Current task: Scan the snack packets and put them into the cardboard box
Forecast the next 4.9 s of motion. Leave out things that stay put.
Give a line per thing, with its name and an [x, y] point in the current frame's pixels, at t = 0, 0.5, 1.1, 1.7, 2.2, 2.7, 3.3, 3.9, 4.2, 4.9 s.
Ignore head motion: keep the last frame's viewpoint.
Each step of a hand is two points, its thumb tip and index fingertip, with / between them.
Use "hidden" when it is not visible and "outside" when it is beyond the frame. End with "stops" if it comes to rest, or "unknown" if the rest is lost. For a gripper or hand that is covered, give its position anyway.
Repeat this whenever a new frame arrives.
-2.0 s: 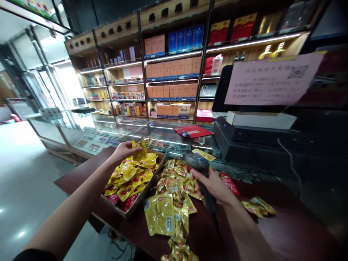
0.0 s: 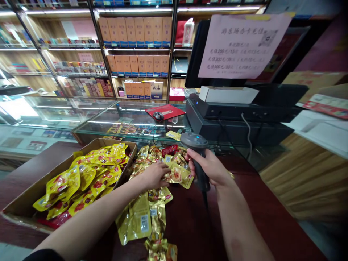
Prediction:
dark gray barcode scanner: [197, 156] [198, 155] [174, 164] [172, 165] [173, 165] [176, 165] [176, 170] [189, 159] [185, 160] [180, 161]
small gold snack packet: hidden [161, 152] [156, 146] [155, 148] [157, 149] [142, 136] [114, 141] [119, 155] stops
left hand: [170, 184]/[172, 173] [161, 158]/[161, 161] [159, 153]/[158, 151] [160, 156]/[159, 153] [161, 157]/[159, 154] [145, 145]/[143, 141] [125, 146]/[124, 140] [161, 163]/[161, 151] [160, 168]/[159, 161] [155, 160]/[152, 153]
right hand: [186, 149]/[187, 159] [187, 149]/[188, 159] [163, 161]/[168, 168] [161, 163]/[166, 170] [162, 163]/[167, 170] [163, 163]/[168, 167] [163, 166]/[168, 173] [177, 155]/[179, 163] [174, 156]/[177, 164] [169, 158]/[173, 166]

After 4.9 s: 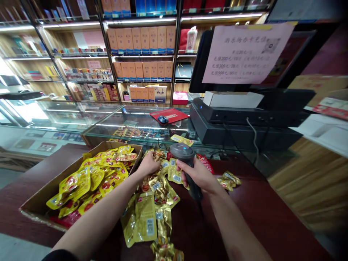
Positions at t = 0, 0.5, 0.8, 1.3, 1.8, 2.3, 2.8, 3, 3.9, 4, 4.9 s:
dark gray barcode scanner: [186, 165] [183, 167] [178, 170] [174, 173] [175, 171] [178, 173] [187, 170] [196, 166] [205, 162] [205, 162] [189, 166]
small gold snack packet: [158, 155] [155, 156] [157, 155] [158, 161] [158, 160] [128, 136] [127, 147] [127, 151] stops
yellow snack pouch with barcode: [175, 172] [175, 172] [175, 172] [175, 172] [175, 172] [175, 172] [175, 172] [175, 172] [181, 172] [183, 173] [164, 164]
left hand: [160, 163]/[157, 157] [162, 158]/[159, 155] [163, 160]/[156, 158] [165, 168]/[158, 162] [165, 167]/[158, 162] [135, 145]/[128, 142] [145, 152]/[142, 148] [166, 164]/[165, 160] [178, 184]/[175, 175] [181, 184]/[177, 176] [166, 152]/[167, 156]
right hand: [175, 161]/[179, 169] [172, 164]/[177, 170] [167, 167]/[172, 174] [165, 169]/[170, 177] [165, 169]/[170, 176] [166, 168]/[171, 176] [176, 164]/[179, 170] [185, 159]/[187, 167] [194, 154]/[195, 164] [194, 155]/[196, 165] [178, 161]/[182, 166]

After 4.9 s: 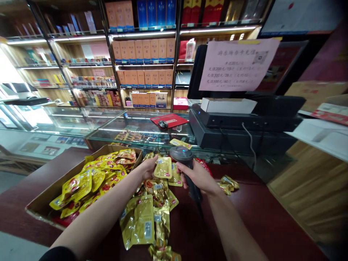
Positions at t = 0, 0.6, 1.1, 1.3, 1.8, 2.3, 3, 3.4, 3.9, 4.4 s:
dark gray barcode scanner: [185, 168] [177, 171] [176, 171] [176, 171] [177, 172] [179, 173] [182, 171] [195, 165] stops
yellow snack pouch with barcode: [163, 167] [156, 157] [156, 158] [156, 158] [157, 159] [151, 152] [125, 156] [110, 158] stops
left hand: [165, 156]/[165, 159] [157, 163]/[154, 159] [156, 163]/[154, 159] [156, 164]/[154, 160] [157, 164]/[154, 160] [149, 157]/[145, 152] [136, 152]/[132, 150] [171, 172]/[167, 170] [179, 178]/[169, 171] [180, 183]/[171, 171]
right hand: [175, 163]/[179, 168] [167, 166]/[171, 174] [167, 167]/[171, 175] [166, 167]/[171, 176] [166, 167]/[171, 175] [168, 168]/[172, 176] [171, 166]/[175, 170] [184, 158]/[185, 167] stops

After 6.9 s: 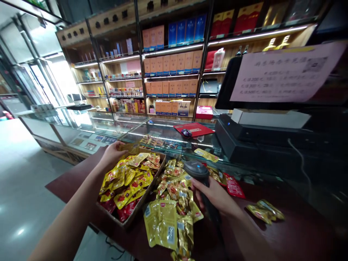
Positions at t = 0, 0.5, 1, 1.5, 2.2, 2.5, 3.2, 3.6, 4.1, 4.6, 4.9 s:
dark gray barcode scanner: [201, 185] [217, 180] [219, 177] [216, 178] [212, 179] [211, 180] [210, 181] [210, 181] [211, 182] [210, 183] [220, 179]
yellow snack pouch with barcode: [130, 149] [124, 162] [124, 162] [124, 162] [124, 162] [124, 162] [124, 162] [124, 162] hidden hidden hidden
yellow snack pouch with barcode: hidden [190, 179] [190, 179] [190, 180] [188, 162] [187, 162] [186, 163] [186, 164] [172, 153] [136, 160] [136, 160]
left hand: [132, 151]/[127, 148] [177, 165]/[177, 164] [183, 180]/[181, 175] [185, 187]/[183, 176] [189, 168]/[185, 164] [189, 167]/[183, 163] [187, 167]/[182, 163] [186, 167]/[182, 163] [171, 155]/[166, 151] [150, 147]/[145, 145] [178, 157]/[174, 155]
right hand: [190, 179]/[194, 187] [206, 172]/[207, 182] [208, 171]/[211, 179] [205, 172]/[208, 180] [201, 173]/[205, 180] [200, 175]/[204, 183] [199, 175]/[204, 184] [198, 175]/[203, 184] [200, 174]/[203, 184] [198, 176]/[202, 186] [209, 172]/[211, 183]

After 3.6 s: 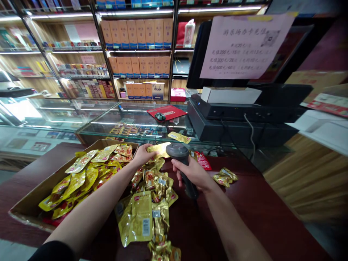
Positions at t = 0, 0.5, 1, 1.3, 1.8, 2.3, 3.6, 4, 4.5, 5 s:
dark gray barcode scanner: [182, 165] [183, 167] [181, 168] [191, 163] [199, 158] [194, 159] [181, 166] [176, 169] [176, 168] [179, 168]
yellow snack pouch with barcode: [160, 150] [143, 141] [95, 157] stops
small gold snack packet: hidden hidden hidden hidden hidden [151, 151] [158, 150] [158, 150] [156, 149] [154, 148]
left hand: [159, 153]/[155, 149] [141, 144]/[136, 140] [111, 139]/[106, 137] [150, 144]/[146, 143] [155, 159]/[156, 155] [153, 154]/[151, 159] [165, 158]/[160, 154] [166, 161]/[160, 157] unknown
right hand: [170, 161]/[175, 169] [171, 161]/[175, 170] [169, 164]/[173, 173] [180, 157]/[182, 167] [189, 151]/[190, 161] [184, 154]/[187, 163] [169, 162]/[174, 167] [165, 165]/[170, 170] [165, 165]/[171, 173] [168, 163]/[172, 171]

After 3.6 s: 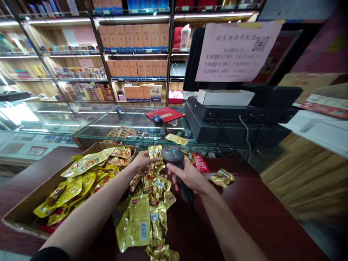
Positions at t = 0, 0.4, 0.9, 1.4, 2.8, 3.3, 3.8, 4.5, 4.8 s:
dark gray barcode scanner: [177, 168] [173, 171] [173, 171] [176, 170] [186, 164] [187, 163] [179, 171] [177, 170] [171, 172]
small gold snack packet: [155, 153] [154, 153] [153, 152] [151, 150] [129, 141] [123, 154] stops
right hand: [165, 165]/[171, 170] [161, 167]/[167, 173] [162, 168]/[168, 176] [164, 165]/[169, 173] [176, 159]/[179, 169] [176, 160]/[178, 168] [167, 169]/[172, 172] [165, 165]/[170, 170] [160, 169]/[166, 173]

